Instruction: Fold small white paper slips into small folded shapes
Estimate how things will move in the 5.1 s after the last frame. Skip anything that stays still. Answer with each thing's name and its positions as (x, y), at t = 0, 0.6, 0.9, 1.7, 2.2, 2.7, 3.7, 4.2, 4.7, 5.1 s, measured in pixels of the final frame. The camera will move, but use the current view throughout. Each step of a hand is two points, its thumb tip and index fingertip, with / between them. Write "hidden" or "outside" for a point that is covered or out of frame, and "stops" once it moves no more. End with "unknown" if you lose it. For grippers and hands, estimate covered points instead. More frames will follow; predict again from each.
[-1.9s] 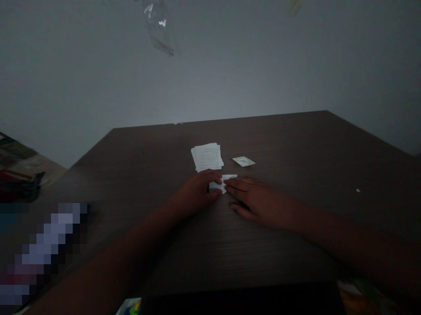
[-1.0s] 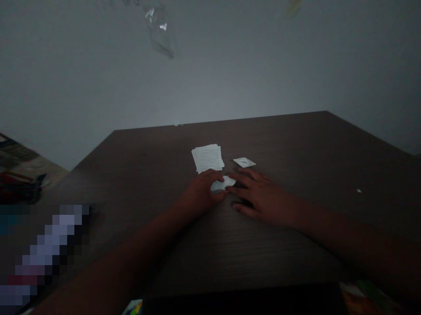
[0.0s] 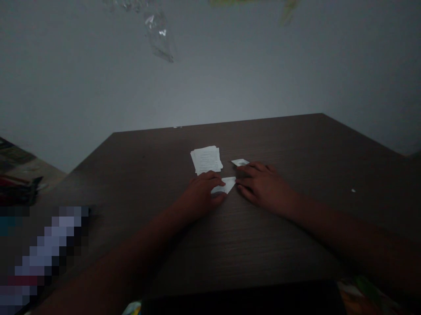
right hand: (238, 187)/(235, 186) (229, 195)/(230, 189) (233, 188)/(233, 185) (230, 193)/(233, 188) (235, 179)/(239, 180) (233, 190)/(237, 190) (233, 193)/(238, 191) (233, 191)/(238, 189) (238, 180)/(242, 180) (236, 196)/(231, 200)

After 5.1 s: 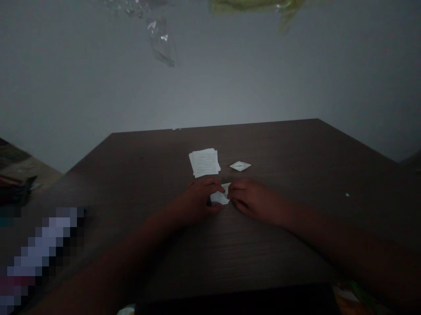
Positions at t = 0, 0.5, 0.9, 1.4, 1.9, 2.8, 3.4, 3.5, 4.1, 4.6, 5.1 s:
left hand: (217, 206)/(225, 196) (208, 207)/(224, 198) (207, 198)/(222, 199) (211, 205)/(217, 208) (218, 198)/(220, 202) (219, 194)/(219, 199) (218, 194)/(219, 197) (218, 195)/(218, 196) (220, 201)/(220, 197) stops
right hand: (234, 199)/(228, 203) (236, 208)/(225, 214) (238, 209)/(228, 215) (232, 206)/(220, 203) (232, 209)/(225, 212) (235, 209)/(229, 218) (233, 209)/(226, 214) (233, 211)/(225, 215) (233, 209)/(226, 216) (233, 206)/(219, 209) (233, 209)/(226, 215)

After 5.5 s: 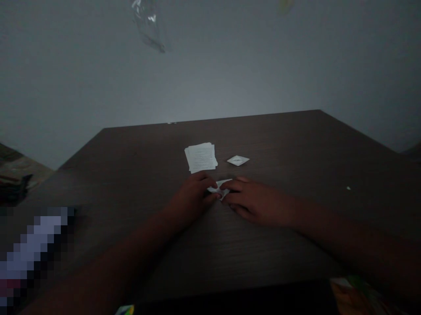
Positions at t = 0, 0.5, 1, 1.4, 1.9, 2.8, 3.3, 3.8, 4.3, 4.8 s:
left hand: (215, 194)/(217, 191) (215, 193)/(216, 190) (205, 186)/(207, 187) (213, 198)/(219, 196) (213, 198)/(223, 196) (214, 193)/(218, 198) (216, 196)/(216, 200) (206, 190)/(206, 192) (213, 190)/(217, 195) (201, 186)/(202, 190)
right hand: (229, 206)/(222, 209) (230, 205)/(222, 209) (231, 204)/(223, 208) (230, 195)/(221, 195) (226, 202)/(220, 196) (222, 195)/(222, 198) (222, 194)/(223, 201) (227, 188)/(229, 197) (223, 191)/(226, 200) (230, 189)/(230, 198)

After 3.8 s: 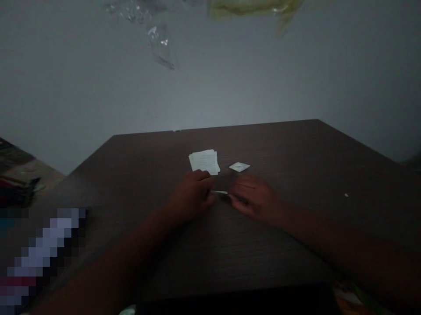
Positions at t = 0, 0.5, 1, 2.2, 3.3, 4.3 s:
small white paper slip: (220, 192) (225, 193) (222, 192) (225, 188) (226, 188) (228, 196)
left hand: (208, 195)/(208, 197) (216, 195)/(219, 200) (204, 191)/(205, 195) (200, 186)/(200, 189) (201, 186)/(202, 191) (219, 196)/(219, 206)
right hand: (228, 193)/(231, 202) (225, 196)/(228, 204) (231, 194)/(232, 203) (236, 191)/(237, 201) (237, 189)/(239, 202) (229, 200)/(232, 212)

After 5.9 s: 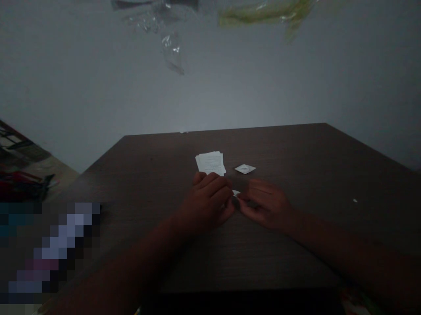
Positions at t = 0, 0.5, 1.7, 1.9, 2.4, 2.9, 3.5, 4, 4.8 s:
right hand: (237, 196)/(240, 208) (236, 202)/(237, 214) (243, 194)/(234, 199) (245, 193)/(234, 194) (244, 195)/(239, 202) (254, 185)/(250, 192) (240, 197)/(240, 205) (239, 196)/(239, 205) (239, 192)/(237, 200)

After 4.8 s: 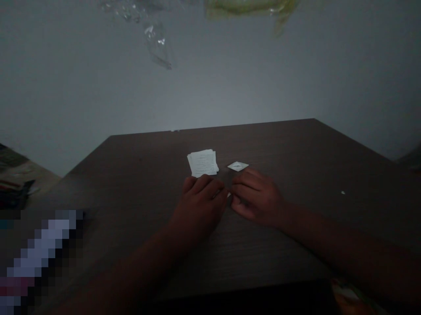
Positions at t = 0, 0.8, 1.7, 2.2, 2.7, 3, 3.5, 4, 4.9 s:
small white paper slip: (229, 195) (227, 209) (225, 207) (228, 206) (226, 209) (224, 208) stops
left hand: (221, 190)/(224, 198) (216, 203)/(226, 206) (215, 213)/(222, 215) (215, 214)/(221, 213) (215, 212)/(224, 214) (213, 199)/(220, 200) (212, 208)/(216, 214) (219, 208)/(222, 184) (223, 218)/(223, 197)
right hand: (232, 190)/(230, 199) (234, 195)/(231, 200) (231, 207)/(229, 213) unknown

